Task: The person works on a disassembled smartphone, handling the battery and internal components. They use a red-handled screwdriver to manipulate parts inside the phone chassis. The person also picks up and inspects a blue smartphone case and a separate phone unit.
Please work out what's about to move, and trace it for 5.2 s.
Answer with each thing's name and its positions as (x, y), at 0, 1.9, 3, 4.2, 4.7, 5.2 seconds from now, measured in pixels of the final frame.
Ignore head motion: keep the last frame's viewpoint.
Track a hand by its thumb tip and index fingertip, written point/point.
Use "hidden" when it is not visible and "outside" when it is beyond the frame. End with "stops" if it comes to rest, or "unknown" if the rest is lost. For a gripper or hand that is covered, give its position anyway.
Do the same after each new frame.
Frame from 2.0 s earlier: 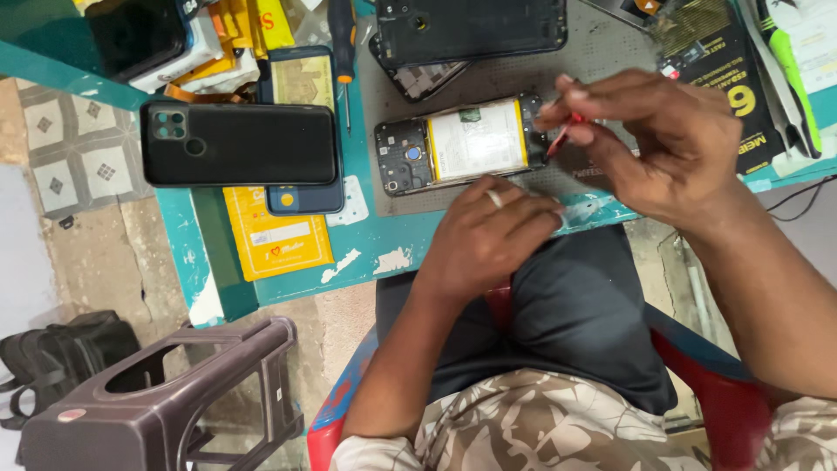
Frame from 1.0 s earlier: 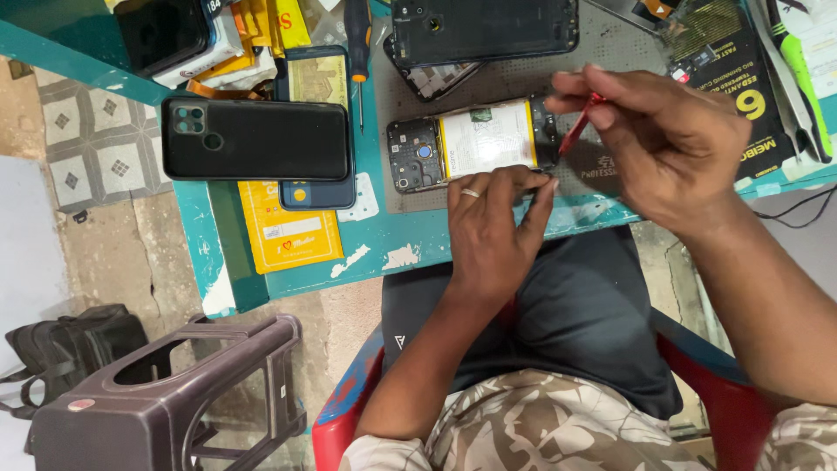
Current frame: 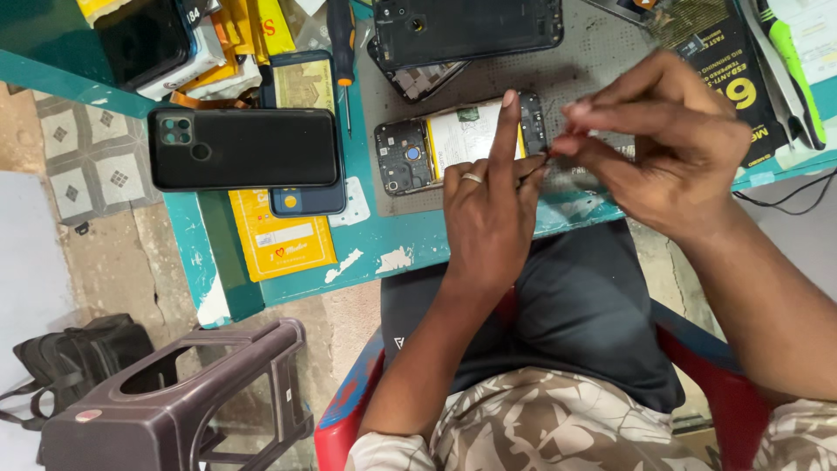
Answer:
red precision screwdriver: (565, 140) (577, 92) (559, 85) (584, 87) (586, 62) (607, 57)
right hand: (562, 138)/(579, 99) (573, 91)/(604, 57) (558, 82)/(565, 59) (562, 92)/(585, 49) (591, 59)/(616, 4) (612, 57)/outside

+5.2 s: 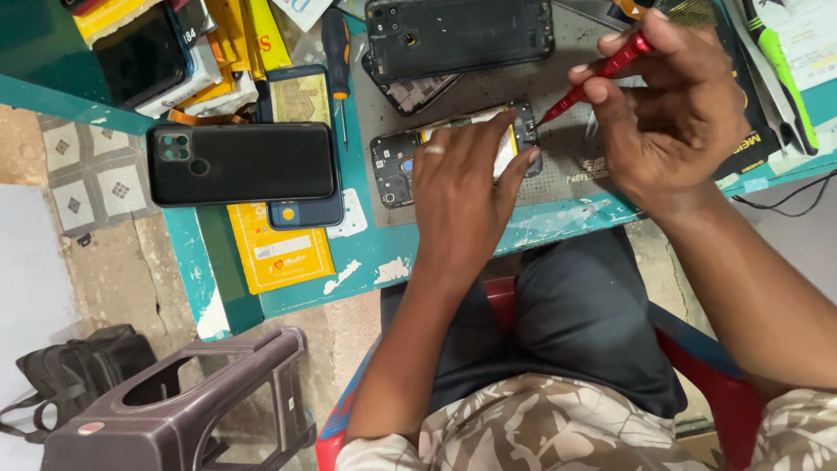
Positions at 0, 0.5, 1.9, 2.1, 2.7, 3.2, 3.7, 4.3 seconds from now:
red precision screwdriver: (592, 79) (582, 84) (563, 107) (547, 92) (543, 88) (544, 90) (554, 102) (557, 91)
left hand: (531, 155)/(509, 122) (464, 69)/(469, 56) (500, 190)/(474, 158) (493, 195)/(482, 165) (484, 210)/(499, 182) (482, 208)/(497, 180) (487, 204)/(498, 179) (489, 202)/(500, 179)
right hand: (597, 78)/(648, 25) (588, 80)/(627, 29) (547, 108)/(570, 85) (548, 92)/(563, 69) (539, 93)/(554, 64) (542, 82)/(549, 57) (552, 85)/(562, 60) (552, 86)/(560, 37)

